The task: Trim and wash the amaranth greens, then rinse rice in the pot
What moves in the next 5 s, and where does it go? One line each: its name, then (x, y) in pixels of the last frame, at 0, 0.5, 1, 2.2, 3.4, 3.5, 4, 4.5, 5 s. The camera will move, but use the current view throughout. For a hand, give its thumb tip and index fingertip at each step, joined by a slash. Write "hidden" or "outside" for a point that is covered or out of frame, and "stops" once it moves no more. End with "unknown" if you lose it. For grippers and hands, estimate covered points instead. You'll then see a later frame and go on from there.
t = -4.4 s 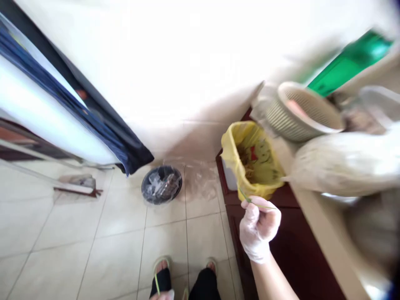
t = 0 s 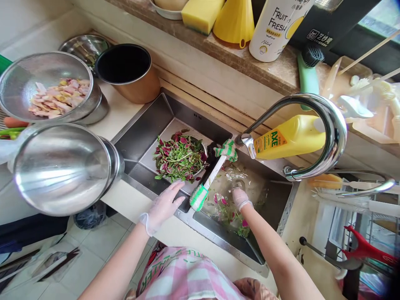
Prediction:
left hand: (182, 196)/(185, 184) (180, 198)/(183, 185) (180, 200)/(183, 188) (188, 203)/(194, 190) (188, 197)/(193, 187) (187, 198)/(193, 188) (185, 206)/(192, 195) (192, 206)/(197, 202) (186, 210)/(192, 208)

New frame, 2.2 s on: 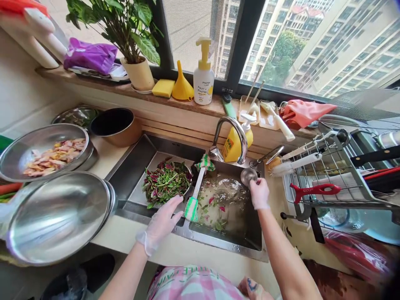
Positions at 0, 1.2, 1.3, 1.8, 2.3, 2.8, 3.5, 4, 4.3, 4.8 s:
round metal sink stopper: (248, 177) hidden hidden hidden hidden hidden (248, 157) stops
empty clear plastic bag: hidden (305, 293) (305, 293) (305, 293) (305, 293) (305, 293) (305, 293) outside outside outside
left hand: (180, 211)/(184, 200) (180, 209)/(183, 200) (179, 209)/(183, 201) (179, 218)/(184, 208) (186, 219)/(190, 214) (182, 224)/(186, 221) (184, 225)/(184, 211) (207, 237)/(211, 228) (209, 240)/(213, 232) (231, 258)/(235, 248)
right hand: (253, 181)/(253, 181) (223, 209)/(223, 209) (224, 204)/(224, 206) (223, 213)/(222, 208) (198, 190)/(197, 189) (223, 227)/(221, 221) (255, 261)/(249, 252) outside/(293, 293) outside (286, 256)/(293, 247)

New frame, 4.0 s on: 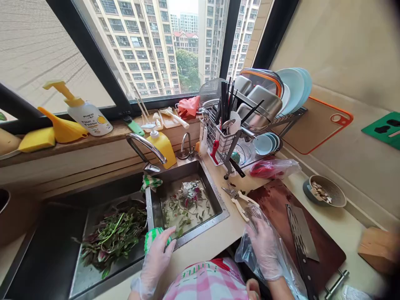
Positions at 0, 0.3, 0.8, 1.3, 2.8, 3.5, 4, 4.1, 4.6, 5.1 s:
cream-handled kitchen shears: (239, 199) (239, 199) (238, 195) (189, 228) (188, 229) (190, 230) (191, 204) (197, 184) (211, 142) (213, 147)
empty clear plastic bag: (259, 253) (261, 254) (254, 220) stops
left hand: (173, 240)/(176, 230) (176, 240)/(180, 231) (198, 236)/(201, 227) (185, 218)/(187, 219) (188, 228)/(189, 220) (193, 226)/(185, 232) (196, 212)/(191, 210) (200, 192)/(195, 189) (213, 149)/(205, 142) (139, 266)/(135, 258)
right hand: (247, 225)/(248, 219) (268, 232)/(268, 237) (237, 202)/(238, 193) (229, 189)/(235, 185) (193, 206)/(195, 218) (187, 233)/(193, 230) (205, 205)/(206, 209) (214, 201)/(216, 205) (217, 207)/(217, 213) (199, 204)/(201, 211)

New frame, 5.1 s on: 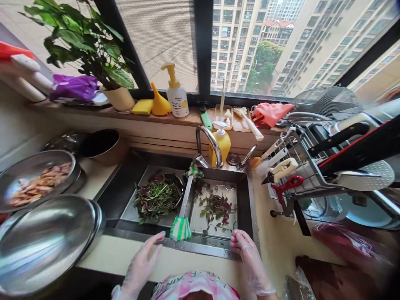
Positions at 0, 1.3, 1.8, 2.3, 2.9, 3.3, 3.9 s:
amaranth leaf scraps: (216, 208) (216, 208) (213, 203) (210, 200) (210, 199) (211, 199) (218, 201)
left hand: (164, 246)/(164, 235) (181, 237)/(184, 226) stops
right hand: (236, 231)/(233, 237) (233, 218)/(235, 220) unknown

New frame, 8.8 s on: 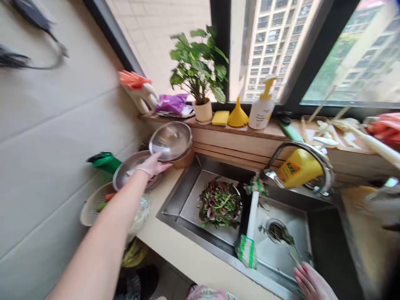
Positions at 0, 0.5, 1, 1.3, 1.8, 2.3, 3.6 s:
amaranth leaf scraps: (280, 232) (280, 232) (272, 229) (280, 228) (280, 228) (279, 229) (295, 227)
left hand: (163, 154)/(168, 157) (237, 253)/(235, 232) (252, 264)/(249, 240) (252, 265)/(249, 240) (250, 263)/(249, 241) (251, 265)/(248, 242) (336, 191)/(334, 188)

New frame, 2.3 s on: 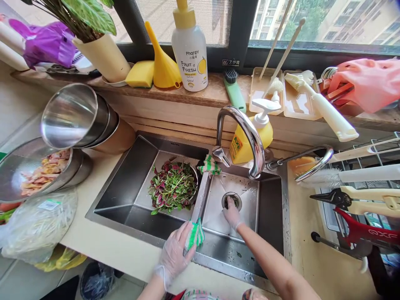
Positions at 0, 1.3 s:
left hand: (192, 246)/(192, 225) (272, 170)/(272, 166)
right hand: (228, 209)/(230, 197) (250, 194)/(255, 190)

